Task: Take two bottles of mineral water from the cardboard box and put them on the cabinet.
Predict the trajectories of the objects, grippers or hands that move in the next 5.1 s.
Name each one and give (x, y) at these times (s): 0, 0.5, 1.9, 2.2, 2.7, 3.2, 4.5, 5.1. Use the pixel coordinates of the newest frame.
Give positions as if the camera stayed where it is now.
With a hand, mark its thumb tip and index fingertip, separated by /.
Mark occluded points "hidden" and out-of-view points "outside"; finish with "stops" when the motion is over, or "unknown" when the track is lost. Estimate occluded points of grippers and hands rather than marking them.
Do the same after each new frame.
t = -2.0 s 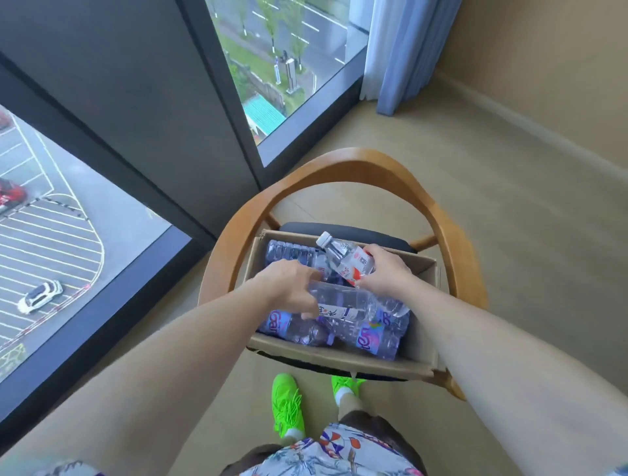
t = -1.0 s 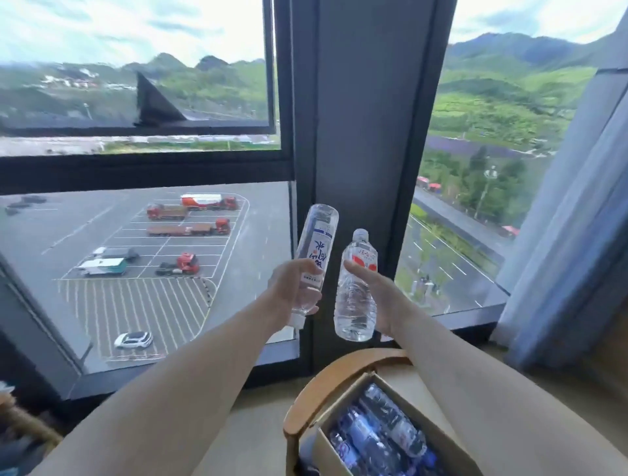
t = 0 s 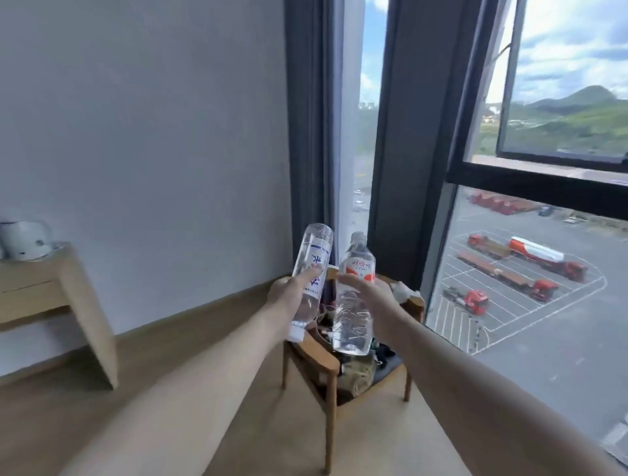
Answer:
clear bottle with white cap and white-blue label: (309, 279) (33, 302) outside outside outside outside outside outside
clear bottle with white cap and red-white label: (354, 295) (109, 298) outside outside outside outside outside outside
left hand: (324, 268)/(320, 287) (79, 286)/(86, 311) outside outside outside outside outside outside
right hand: (334, 273)/(343, 274) (97, 297)/(117, 297) outside outside outside outside outside outside

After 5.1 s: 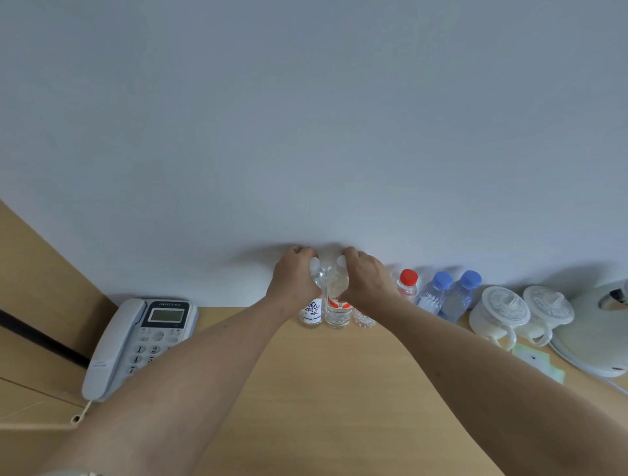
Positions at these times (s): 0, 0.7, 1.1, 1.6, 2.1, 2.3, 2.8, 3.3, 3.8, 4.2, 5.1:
clear bottle with white cap and white-blue label: (311, 296) (296, 329) (296, 329) hidden hidden hidden hidden hidden hidden hidden hidden
clear bottle with white cap and red-white label: (338, 294) (335, 311) (335, 311) hidden hidden hidden hidden hidden hidden hidden hidden
left hand: (318, 295)/(315, 266) (345, 280)/(340, 243) (497, 397)/(505, 338) unknown
right hand: (343, 295)/(348, 265) (367, 300)/(378, 263) (493, 432)/(551, 389) unknown

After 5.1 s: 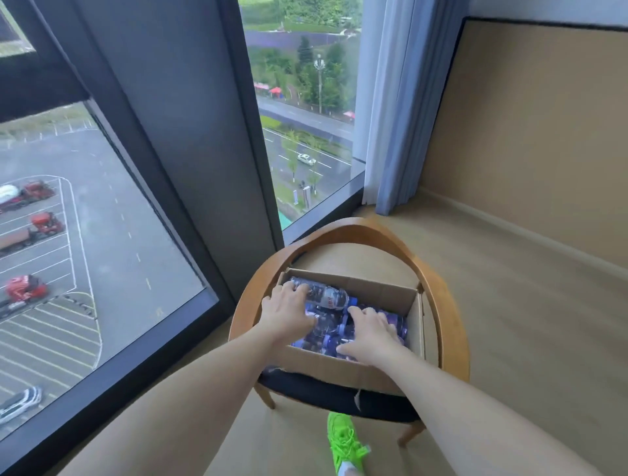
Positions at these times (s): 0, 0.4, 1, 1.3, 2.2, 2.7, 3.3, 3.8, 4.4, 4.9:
ribbed clear bottle with blue cap: (322, 295) (322, 295) (322, 295) (319, 295) (320, 258) (267, 188) outside hidden hidden hidden
purple-capped Ganten water bottle: hidden (368, 320) (368, 320) (368, 322) (348, 277) (311, 193) (95, 301) hidden hidden hidden
left hand: (314, 314)/(307, 288) (323, 293)/(317, 275) (313, 315)/(323, 285) (309, 315)/(320, 289) (320, 271)/(318, 255) (286, 181)/(275, 184) outside unknown
right hand: (335, 346)/(350, 309) (344, 319)/(355, 303) (358, 352)/(353, 337) (356, 354)/(354, 338) (338, 291)/(352, 279) (293, 175)/(297, 191) (34, 285)/(54, 299) unknown

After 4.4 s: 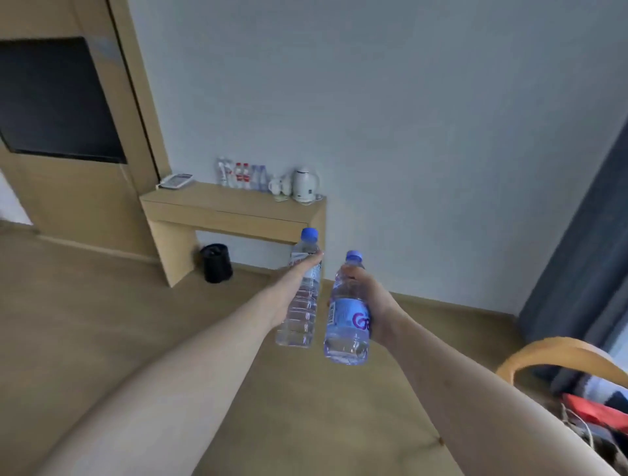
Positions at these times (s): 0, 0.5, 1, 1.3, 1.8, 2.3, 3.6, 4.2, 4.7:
ribbed clear bottle with blue cap: (300, 289) (231, 229) (179, 205) (161, 187) (168, 175) (174, 163) (208, 166) (215, 168) (217, 166)
purple-capped Ganten water bottle: (348, 310) (269, 236) (207, 208) (189, 191) (190, 175) (189, 164) (210, 162) (212, 167) (199, 162)
left hand: (330, 242)/(313, 265) (245, 189)/(236, 219) (188, 177)/(186, 199) (169, 163)/(170, 185) (174, 155)/(172, 171) (177, 147)/(177, 161) (209, 165)/(210, 163) (216, 168)/(215, 165) (205, 164)/(205, 166)
right hand: (338, 274)/(336, 287) (256, 217)/(256, 232) (200, 195)/(202, 204) (185, 180)/(187, 189) (184, 167)/(186, 173) (185, 157)/(188, 163) (210, 156)/(213, 162) (210, 160)/(214, 165) (199, 156)/(203, 159)

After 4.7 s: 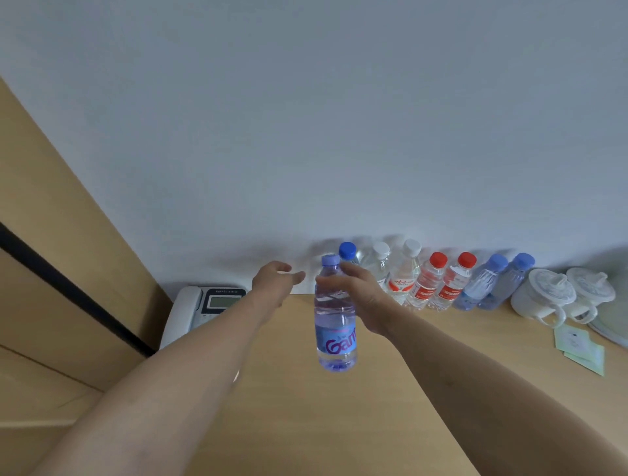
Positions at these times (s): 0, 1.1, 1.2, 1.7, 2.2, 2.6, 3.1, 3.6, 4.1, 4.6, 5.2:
purple-capped Ganten water bottle: (335, 315) (303, 287) (302, 287) (307, 294) (307, 294) hidden hidden hidden hidden hidden hidden
left hand: (303, 270)/(291, 267) (265, 282)/(256, 261) (263, 283)/(256, 260) (318, 272)/(315, 240) outside unknown
right hand: (317, 283)/(320, 278) (302, 271)/(307, 265) (298, 271)/(308, 251) (337, 292)/(362, 251) outside unknown

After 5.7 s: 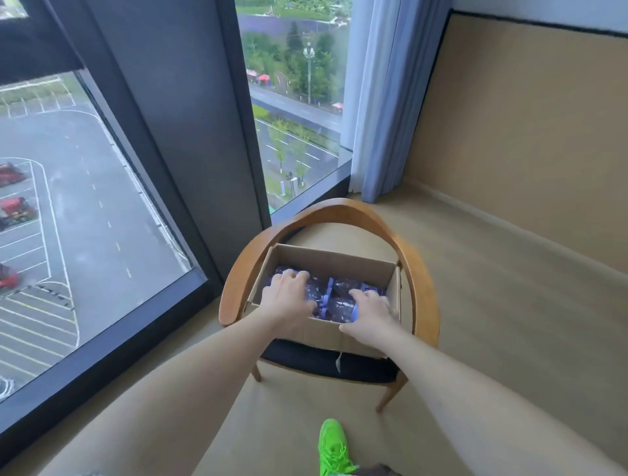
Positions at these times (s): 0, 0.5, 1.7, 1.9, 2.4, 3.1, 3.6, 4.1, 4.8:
purple-capped Ganten water bottle: (302, 296) (302, 296) (296, 291) (303, 279) (316, 237) (115, 283) hidden hidden hidden
purple-capped Ganten water bottle: (353, 311) (353, 311) (350, 308) (347, 296) (348, 237) (193, 252) outside hidden hidden
left hand: (315, 300)/(307, 275) (309, 287)/(307, 266) (299, 302)/(308, 288) (304, 291)/(309, 276) (317, 224)/(322, 230) (148, 263)/(123, 266) unknown
right hand: (339, 323)/(352, 289) (336, 302)/(348, 285) (336, 319)/(349, 304) (335, 302)/(351, 297) (336, 221)/(335, 234) (160, 247)/(174, 247) unknown

